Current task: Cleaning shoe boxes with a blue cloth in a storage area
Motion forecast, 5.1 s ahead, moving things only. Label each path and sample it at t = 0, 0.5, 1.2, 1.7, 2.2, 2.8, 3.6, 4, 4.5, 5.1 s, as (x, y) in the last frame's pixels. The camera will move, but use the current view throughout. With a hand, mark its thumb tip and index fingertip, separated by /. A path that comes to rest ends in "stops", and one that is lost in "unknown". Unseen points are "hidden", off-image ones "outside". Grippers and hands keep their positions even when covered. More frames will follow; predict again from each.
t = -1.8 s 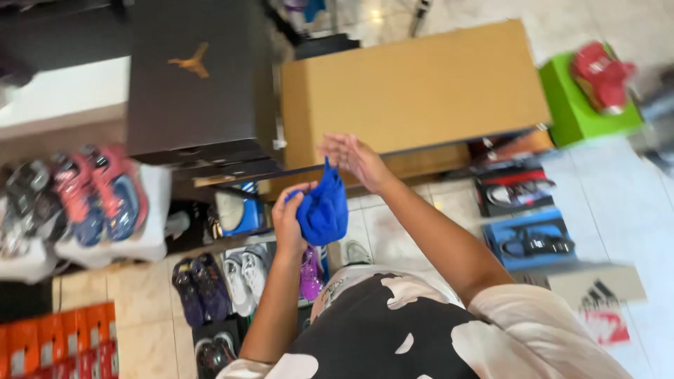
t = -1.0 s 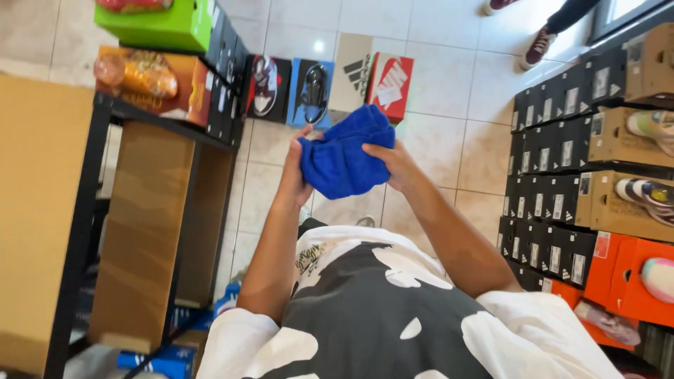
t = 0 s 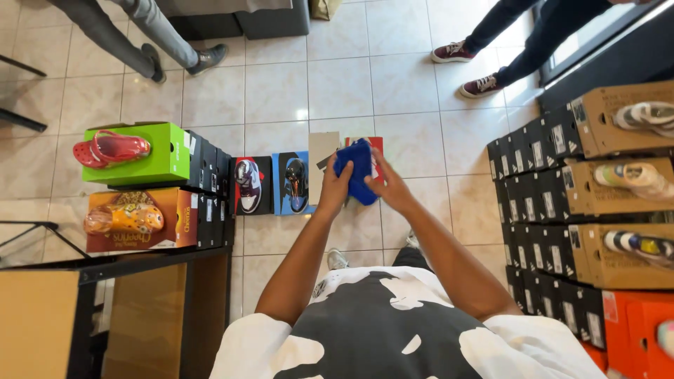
blue cloth: (357, 171) (400, 135) (402, 139) (391, 147) (389, 156) (419, 123) (406, 138) (384, 129) (371, 127) (363, 140)
left hand: (354, 161)/(343, 150) (407, 134)/(386, 112) (332, 222)/(329, 234) (384, 145)/(376, 141) (383, 160)/(379, 162) (354, 162)/(347, 159) (362, 195)/(360, 198) (347, 204)/(343, 202) (330, 184)/(317, 184) (363, 173)/(346, 177)
right hand: (364, 177)/(373, 148) (398, 135)/(403, 125) (410, 135)/(402, 120) (393, 148)/(391, 136) (393, 154)/(394, 141) (425, 128)/(424, 112) (412, 139)/(410, 129) (391, 135)/(387, 124) (379, 133)/(373, 122) (370, 146)/(361, 135)

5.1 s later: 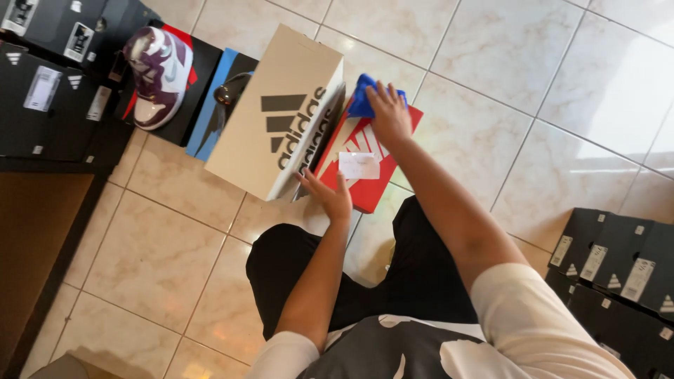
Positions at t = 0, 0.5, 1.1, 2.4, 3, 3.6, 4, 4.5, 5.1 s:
blue cloth: (366, 98) (366, 105) (402, 76) (363, 111) (359, 106) (345, 145) (349, 128) (336, 110) (375, 96)
red Nike shoe box with white note: (366, 153) (374, 132) (368, 122) (360, 138) (359, 139) (353, 135) (350, 139) stops
left hand: (341, 172)/(305, 168) (347, 160)/(330, 167) (341, 160)/(331, 157) (333, 171)/(319, 176) (332, 171)/(316, 177) (328, 172)/(312, 176) stops
right hand: (378, 116)/(366, 86) (360, 136)/(345, 111) (400, 102)/(384, 80) (361, 136)/(345, 117) (365, 120)/(353, 99) (349, 170)/(328, 157) (363, 134)/(351, 119) (360, 128)/(328, 128) (392, 120)/(363, 113)

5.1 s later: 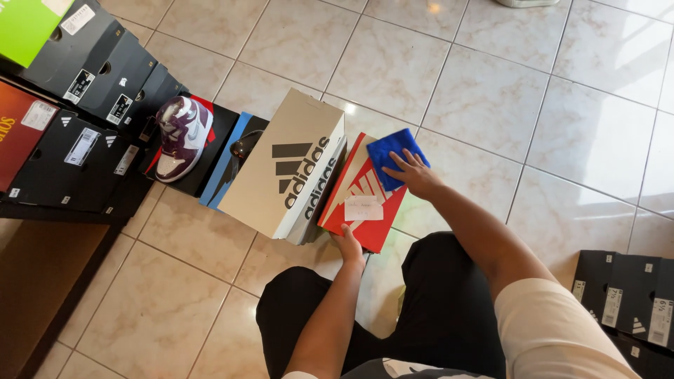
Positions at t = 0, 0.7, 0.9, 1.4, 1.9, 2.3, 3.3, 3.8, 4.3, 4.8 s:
blue cloth: (395, 155) (371, 176) (366, 211) (408, 168) (426, 171) (435, 170) (433, 128) (396, 122) (383, 136) (379, 144)
red Nike shoe box with white note: (368, 192) (367, 193) (373, 190) (376, 186) (374, 187) (384, 185) (388, 186) (396, 194) (395, 201) (393, 200)
left hand: (342, 220)/(328, 227) (345, 219)/(328, 225) (347, 213)/(329, 219) (352, 217)/(335, 219) (352, 213)/(325, 216) (366, 218)/(341, 212) (364, 220)/(341, 205) (368, 226)/(348, 207) (378, 225)/(346, 226) (372, 227)/(345, 227)
right hand: (411, 177)/(383, 170) (381, 198)/(357, 185) (366, 236)/(349, 219) (401, 191)/(395, 161) (422, 167)/(429, 174) (428, 167)/(429, 172) (430, 120)/(430, 130) (397, 128)/(406, 125) (384, 138)/(389, 133) (361, 174)/(365, 167)

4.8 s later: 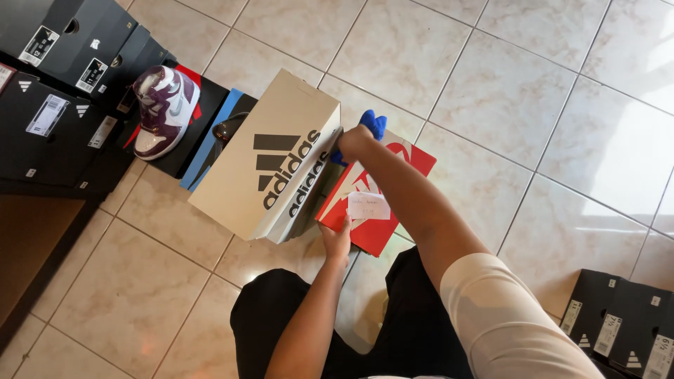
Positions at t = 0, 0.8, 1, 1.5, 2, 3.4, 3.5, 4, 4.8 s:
blue cloth: (365, 128) (310, 208) (308, 217) (330, 218) (321, 240) (361, 236) (363, 237) (365, 234) (380, 230)
red Nike shoe box with white note: (376, 189) (382, 179) (385, 178) (384, 183) (368, 185) (362, 178) (361, 177) (356, 176) (371, 184)
left hand: (352, 215)/(324, 214) (353, 214)/(332, 209) (358, 219)/(338, 220) (316, 220)/(326, 225) (316, 240)/(317, 240) (333, 233)/(350, 217) (340, 241)/(355, 225) (361, 228)/(367, 227) (383, 260)/(383, 269)
right hand: (345, 159)/(349, 151) (310, 221)/(310, 215) (310, 230)/(304, 226) (322, 244)/(322, 251) (374, 159)/(388, 125) (375, 153)/(391, 127) (373, 154)/(390, 127) (375, 147)/(389, 118) (382, 229)/(384, 222)

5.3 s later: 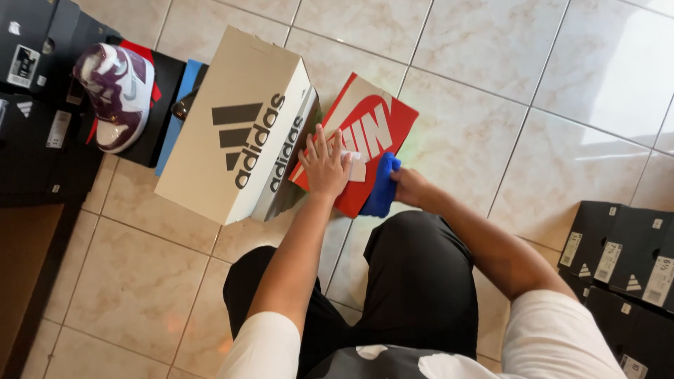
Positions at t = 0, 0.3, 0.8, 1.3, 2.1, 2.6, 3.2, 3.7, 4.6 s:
blue cloth: (382, 185) (405, 143) (414, 102) (385, 107) (391, 136) (449, 144) hidden hidden hidden
red Nike shoe box with white note: (355, 145) (352, 145) (357, 150) (342, 159) (340, 168) (364, 177) (30, 363) hidden hidden
left hand: (348, 153)/(339, 128) (349, 154)/(338, 131) (345, 161)/(334, 137) (310, 183)/(301, 198) (301, 186)/(294, 197) (310, 200)/(283, 209) unknown
right hand: (390, 170)/(384, 166) (415, 129)/(411, 124) (419, 86)/(416, 78) (378, 94)/(376, 85) (359, 118)/(377, 124) (426, 103)/(429, 128) unknown

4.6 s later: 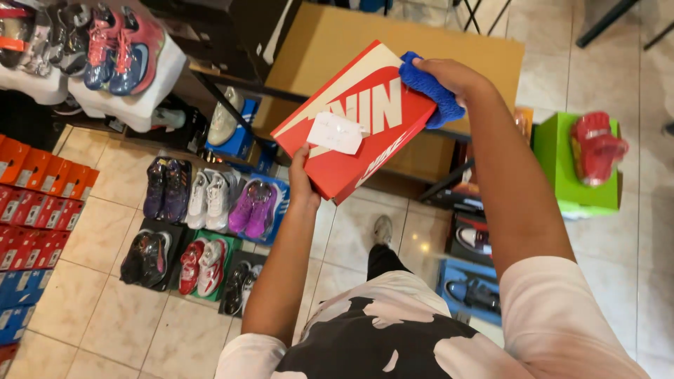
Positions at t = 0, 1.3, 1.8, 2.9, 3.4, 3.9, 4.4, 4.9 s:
blue cloth: (432, 92) outside outside (430, 99) (446, 198) (507, 327) outside outside
red Nike shoe box with white note: (356, 121) (315, 27) (314, 23) (369, 35) (369, 35) (369, 35) hidden hidden
left hand: (304, 147)/(312, 148) (291, 51)/(292, 65) (289, 46)/(292, 61) (382, 111)/(384, 111) (453, 191)/(449, 189) (514, 319)/(514, 312) (538, 367)/(536, 367) outside/(569, 377)
right hand: (418, 63)/(413, 73) outside outside (445, 88)/(450, 84) (475, 191)/(471, 189) (511, 332)/(523, 337) outside outside

